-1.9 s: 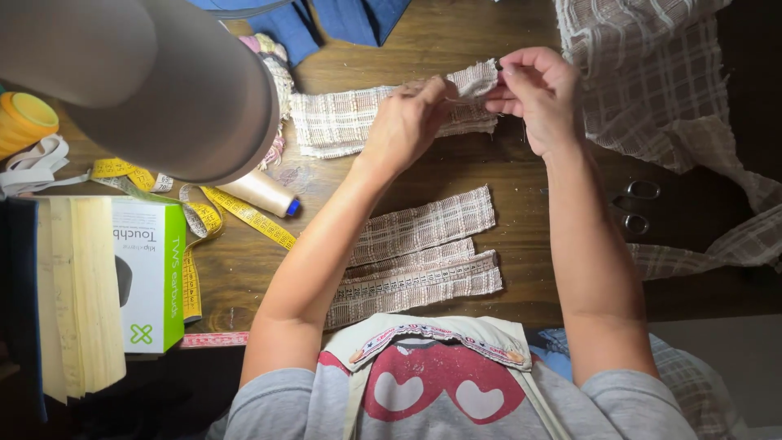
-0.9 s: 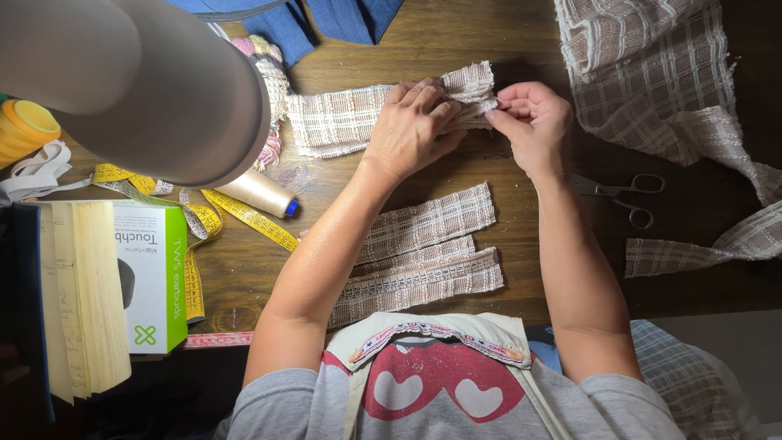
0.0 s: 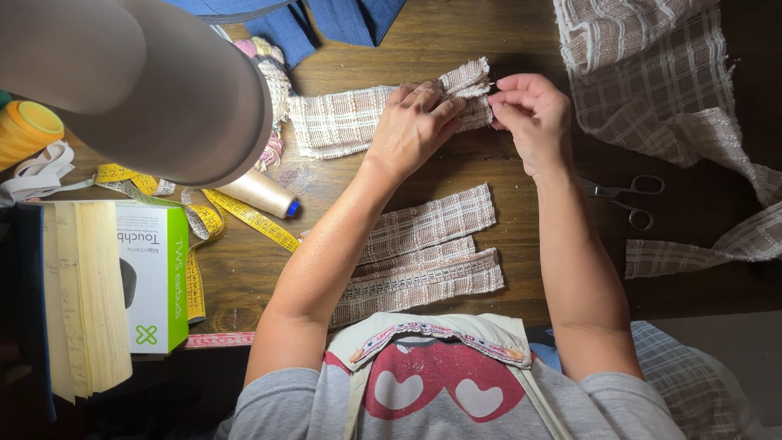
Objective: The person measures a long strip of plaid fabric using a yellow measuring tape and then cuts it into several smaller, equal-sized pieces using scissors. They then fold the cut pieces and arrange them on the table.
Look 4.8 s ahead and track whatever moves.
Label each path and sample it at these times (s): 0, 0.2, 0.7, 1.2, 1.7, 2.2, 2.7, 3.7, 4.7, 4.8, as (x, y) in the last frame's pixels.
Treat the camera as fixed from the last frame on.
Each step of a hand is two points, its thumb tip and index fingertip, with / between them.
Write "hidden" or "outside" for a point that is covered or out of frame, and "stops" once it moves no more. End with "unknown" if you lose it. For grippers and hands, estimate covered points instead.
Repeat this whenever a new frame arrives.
plaid fabric strip: (381, 111) (381, 112) (379, 114) (379, 114) (380, 114) (382, 116) (410, 67) hidden hidden hidden
left hand: (460, 120)/(461, 98) (450, 120)/(462, 88) (458, 118)/(457, 96) (457, 116)/(455, 103) (451, 112)/(446, 91) (457, 138)/(455, 120) (373, 109)/(401, 72) (343, 279)/(320, 258) (348, 266)/(370, 254) (348, 268)/(364, 265)
right hand: (492, 105)/(498, 88) (483, 121)/(496, 91) (493, 97)/(501, 86) (484, 114)/(496, 97) (489, 114)/(501, 100) (502, 104)/(507, 95) (487, 65)/(507, 57) (471, 285)/(480, 255) (475, 311)/(494, 267) (476, 312)/(492, 268)

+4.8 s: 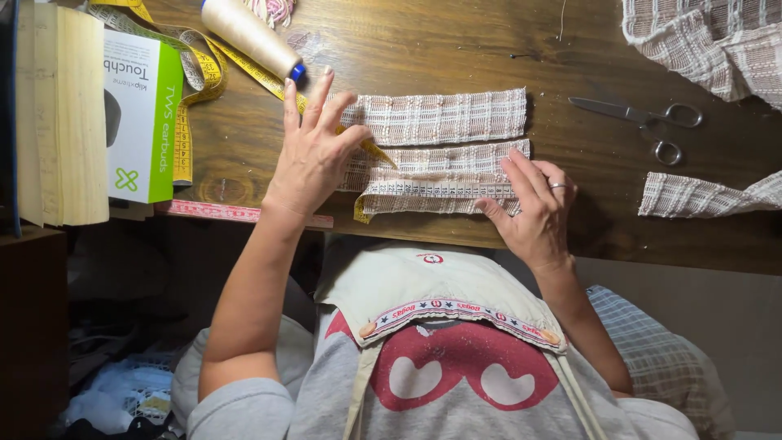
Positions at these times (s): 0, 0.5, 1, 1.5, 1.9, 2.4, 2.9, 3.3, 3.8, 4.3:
plaid fabric strip: (442, 200) (442, 200) (442, 200) (430, 198) (426, 200) (426, 204) (418, 212) (427, 198) (426, 167) (428, 168)
yellow measuring tape: (271, 86) (214, 121) (261, 135) (262, 163) (253, 154) (219, 145) (225, 152) stops
left hand: (348, 141)/(366, 137) (181, 126)/(180, 118) (370, 192)/(361, 173) (354, 205)/(342, 203) (299, 210)/(288, 209) (207, 163)/(203, 142) (374, 209)/(350, 182) (377, 190)/(347, 176) (361, 165)/(332, 141) (369, 177)/(341, 151)
right hand: (478, 202)/(501, 165) (471, 199)/(501, 165) (467, 202)/(495, 172) (466, 203)/(490, 184) (464, 215)/(485, 200) (479, 214)/(483, 205) (488, 205)/(507, 186) (511, 183)/(532, 169) (508, 153)/(542, 131) (494, 166)/(531, 143)

